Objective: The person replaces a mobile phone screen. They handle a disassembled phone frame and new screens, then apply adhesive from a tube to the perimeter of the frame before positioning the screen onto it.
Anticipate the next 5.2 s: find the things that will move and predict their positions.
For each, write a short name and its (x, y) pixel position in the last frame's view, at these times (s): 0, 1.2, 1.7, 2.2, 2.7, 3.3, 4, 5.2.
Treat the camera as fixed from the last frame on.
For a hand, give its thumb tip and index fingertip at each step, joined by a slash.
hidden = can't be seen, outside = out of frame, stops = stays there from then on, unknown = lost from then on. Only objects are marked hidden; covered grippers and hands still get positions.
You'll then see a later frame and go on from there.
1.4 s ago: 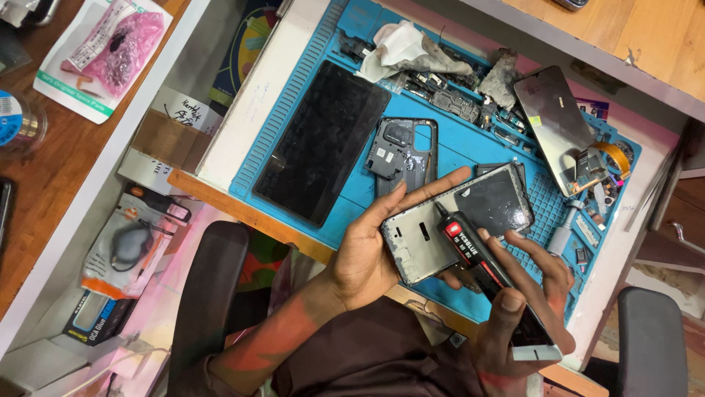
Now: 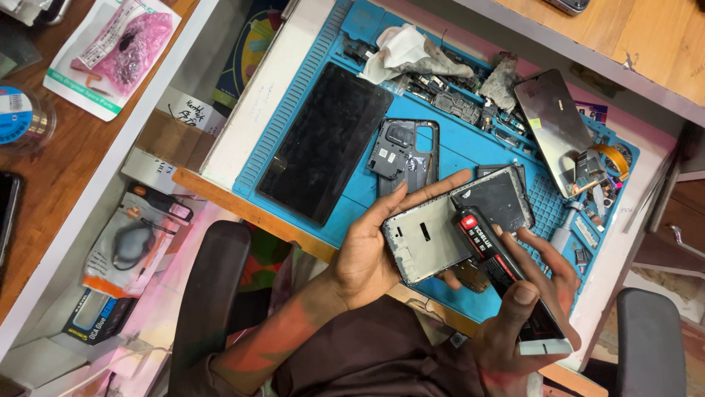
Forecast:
black and red glue tube: (509, 278) (515, 277) (520, 277) (521, 275) (526, 274) (528, 272) (531, 272) (539, 272)
right hand: (523, 283)/(502, 241) (530, 281)/(512, 240) (543, 286)/(522, 242) (539, 283)/(518, 245) (548, 283)/(523, 243) (553, 281)/(528, 240) (559, 284)/(531, 240) (564, 286)/(542, 237)

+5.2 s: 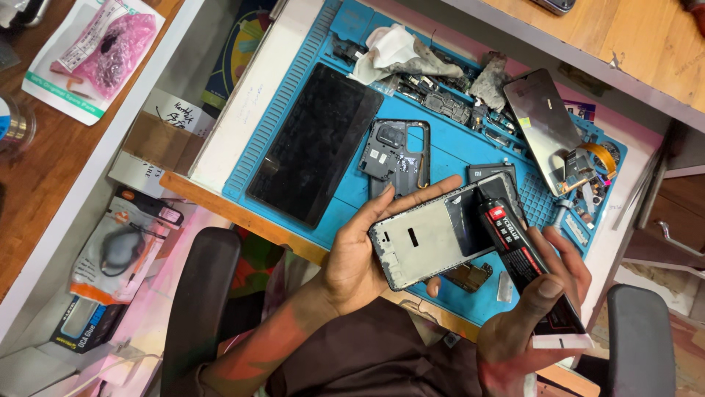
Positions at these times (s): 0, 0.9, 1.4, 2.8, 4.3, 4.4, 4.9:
black and red glue tube: (530, 271) (533, 268) (539, 268) (551, 263) (546, 266) stops
right hand: (554, 285)/(532, 236) (562, 280)/(535, 235) (566, 278)/(539, 236) (578, 274)/(551, 232) (575, 275)/(548, 233) (570, 275)/(544, 231) (581, 274)/(546, 232)

